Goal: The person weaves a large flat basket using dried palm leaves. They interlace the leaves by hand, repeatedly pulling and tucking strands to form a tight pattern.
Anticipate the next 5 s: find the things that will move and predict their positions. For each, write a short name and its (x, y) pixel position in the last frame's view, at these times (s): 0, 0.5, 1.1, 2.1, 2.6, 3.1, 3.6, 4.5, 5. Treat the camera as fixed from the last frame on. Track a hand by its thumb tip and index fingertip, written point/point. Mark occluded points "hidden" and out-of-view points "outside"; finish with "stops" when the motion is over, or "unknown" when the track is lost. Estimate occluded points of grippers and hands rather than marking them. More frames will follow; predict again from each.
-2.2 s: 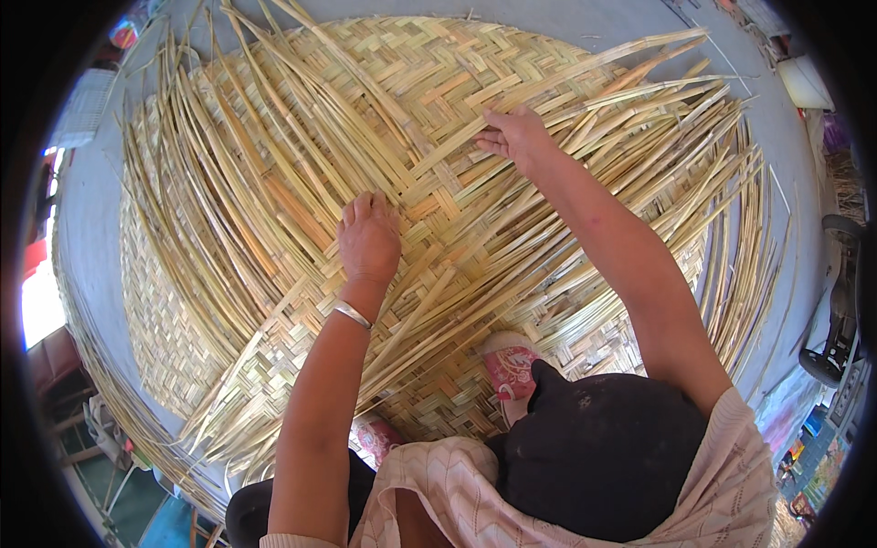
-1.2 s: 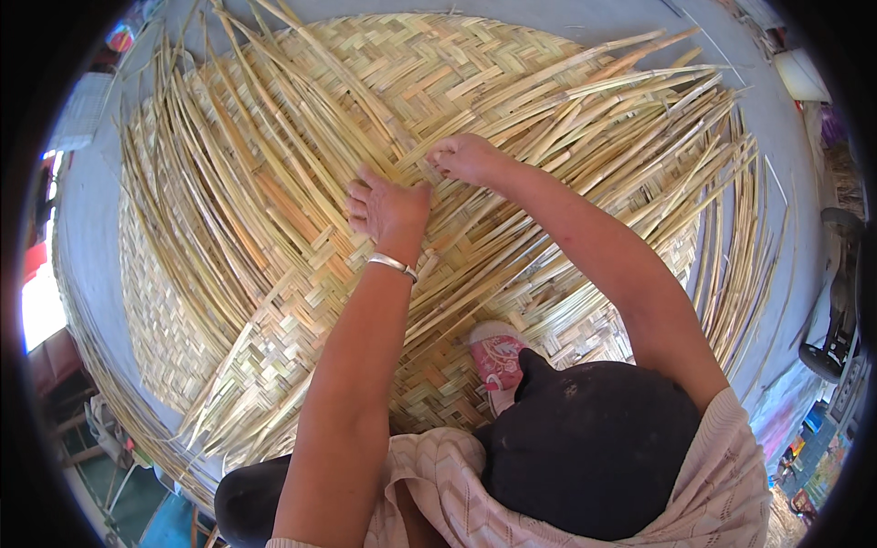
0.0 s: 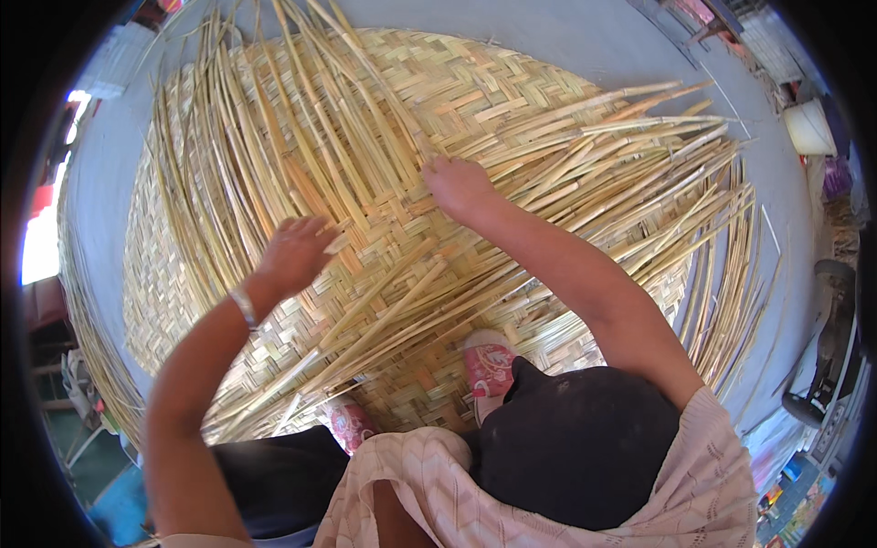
long pale dried palm strip: (384, 200) (311, 252) (280, 285) (287, 235) (284, 235) (285, 232) (285, 230) (284, 229) (291, 226)
left hand: (330, 256)/(334, 228) (238, 307)/(255, 303) (203, 276)/(219, 271) (256, 220)/(257, 212) (262, 207)/(259, 207) (277, 202)/(271, 213) (260, 216)/(254, 228) (271, 224)/(265, 218) (266, 228)/(269, 230)
right hand: (442, 184)/(435, 170) (457, 190)/(452, 181) (312, 261)/(317, 256) (302, 250)/(309, 246) (301, 253)/(308, 249) (301, 250)/(309, 247) stops

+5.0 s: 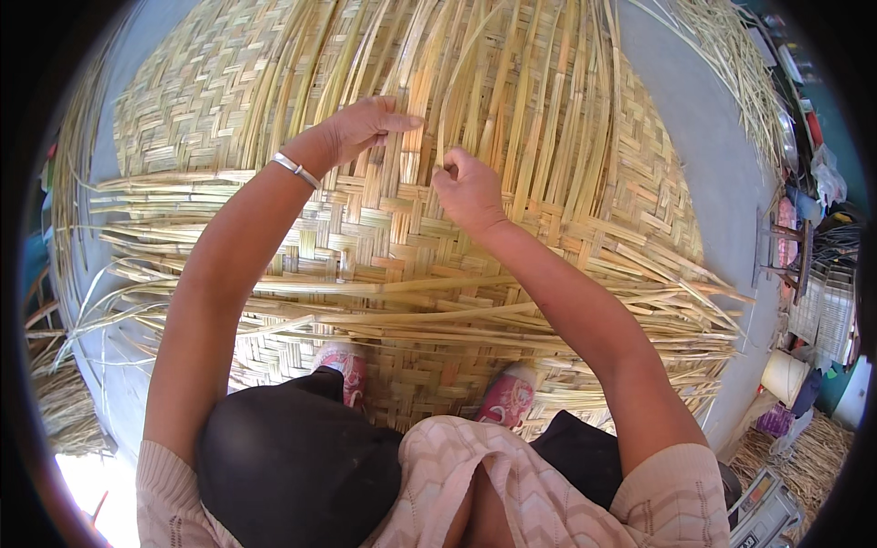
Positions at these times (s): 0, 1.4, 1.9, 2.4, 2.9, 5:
long pale dried palm strip: (441, 141) (371, 183) (327, 172) (309, 172) (320, 136) (311, 166)
left hand: (423, 121)/(413, 121) (351, 170)/(352, 168) (186, 153)/(199, 139) (92, 248)/(95, 249) unknown
right hand: (438, 172)/(445, 174) (451, 208)/(435, 182) (450, 205)/(439, 186) (369, 180)/(372, 174) (364, 164)/(374, 163) (371, 180)/(369, 173)

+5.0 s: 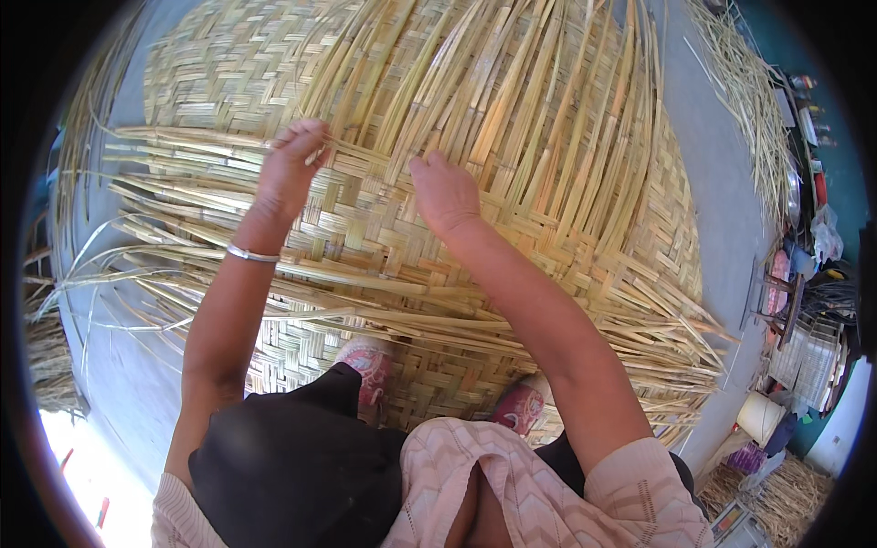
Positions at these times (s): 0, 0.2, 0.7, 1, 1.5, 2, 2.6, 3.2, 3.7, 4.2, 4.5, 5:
long pale dried palm strip: (370, 156) (347, 153) (321, 153) (314, 150) (376, 114) (372, 118) (361, 137) (331, 134) (338, 124) (349, 148) (359, 139) (362, 138)
left hand: (321, 135)/(321, 131) (199, 105)/(213, 96) (110, 139)/(114, 139) unknown
right hand: (425, 182)/(424, 175) (422, 182)/(419, 173) (360, 163)/(369, 159) (360, 159)/(370, 158) (374, 144)/(380, 149) (371, 146)/(378, 150) (369, 151)/(374, 148) (381, 158)/(371, 155) (376, 150)/(376, 147) (376, 138)/(375, 138) (368, 107)/(375, 103) (359, 107)/(367, 110)

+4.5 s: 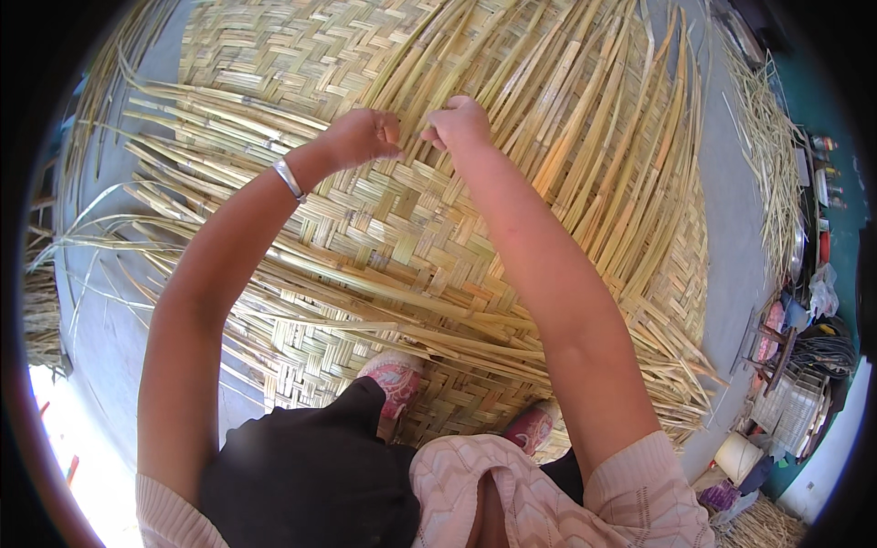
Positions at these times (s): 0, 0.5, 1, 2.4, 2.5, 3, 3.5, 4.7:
long pale dried palm strip: (415, 148) (418, 147) (416, 146) (346, 138) (344, 129) (387, 107) (389, 117) (358, 131)
left hand: (402, 154)/(388, 144) (412, 157)/(387, 142) (405, 162)/(390, 143) (338, 117)/(335, 114) (337, 105)/(334, 104) (368, 120)/(365, 116) (375, 117)/(369, 112) (348, 116)/(332, 115)
right hand: (430, 117)/(436, 113) (420, 114)/(428, 119) (422, 118)/(433, 124) (365, 143)/(369, 140) (366, 139)/(371, 138) (379, 131)/(386, 135) (382, 132)/(389, 135) (379, 149)/(376, 140)

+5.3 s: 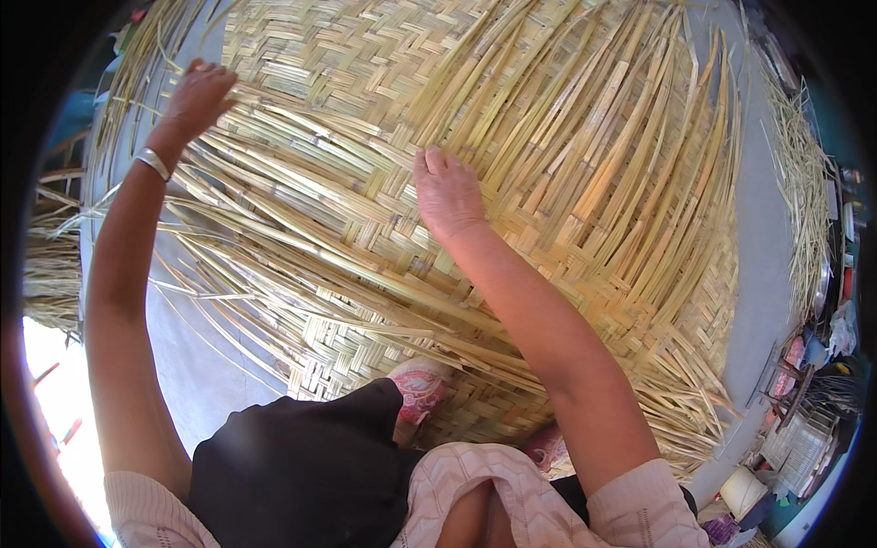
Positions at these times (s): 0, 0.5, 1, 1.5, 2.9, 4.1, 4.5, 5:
long pale dried palm strip: (391, 145) (410, 147) (410, 147) (411, 146) (409, 143) (504, 202) hidden hidden
left hand: (232, 95)/(228, 83) (344, 136)/(357, 110) (366, 144)/(369, 122) (370, 134)/(367, 117) (375, 130)/(375, 124) (429, 152)/(419, 150) (469, 306)/(468, 290) (461, 279)/(467, 267)
right hand: (432, 182)/(426, 155) (455, 205)/(452, 188) (472, 194)/(469, 185) (471, 193)/(468, 182) (469, 196)/(465, 182) (632, 372)/(627, 361) (608, 443)/(612, 433) (577, 508)/(574, 505)

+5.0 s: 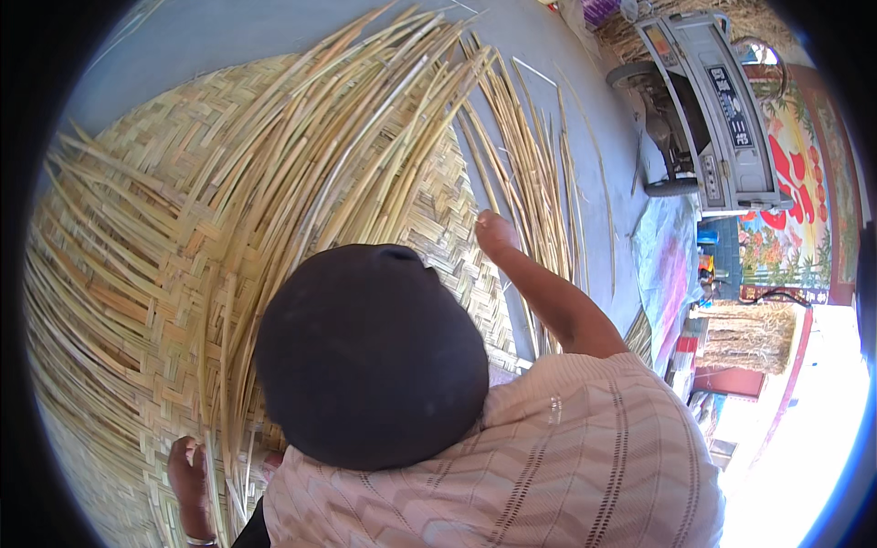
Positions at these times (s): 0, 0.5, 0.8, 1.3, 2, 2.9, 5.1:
long pale dried palm strip: hidden (516, 256) (583, 258) (604, 235) (96, 375) (83, 380) (143, 454)
left hand: (197, 448)/(190, 442) (155, 399)/(148, 388) (206, 415)/(197, 404) (214, 379)/(208, 368) unknown
right hand: (481, 223)/(481, 224) (507, 257)/(511, 258) (579, 260)/(580, 261) (626, 136)/(619, 143) (233, 360)/(230, 346) outside (145, 421)/(155, 408)

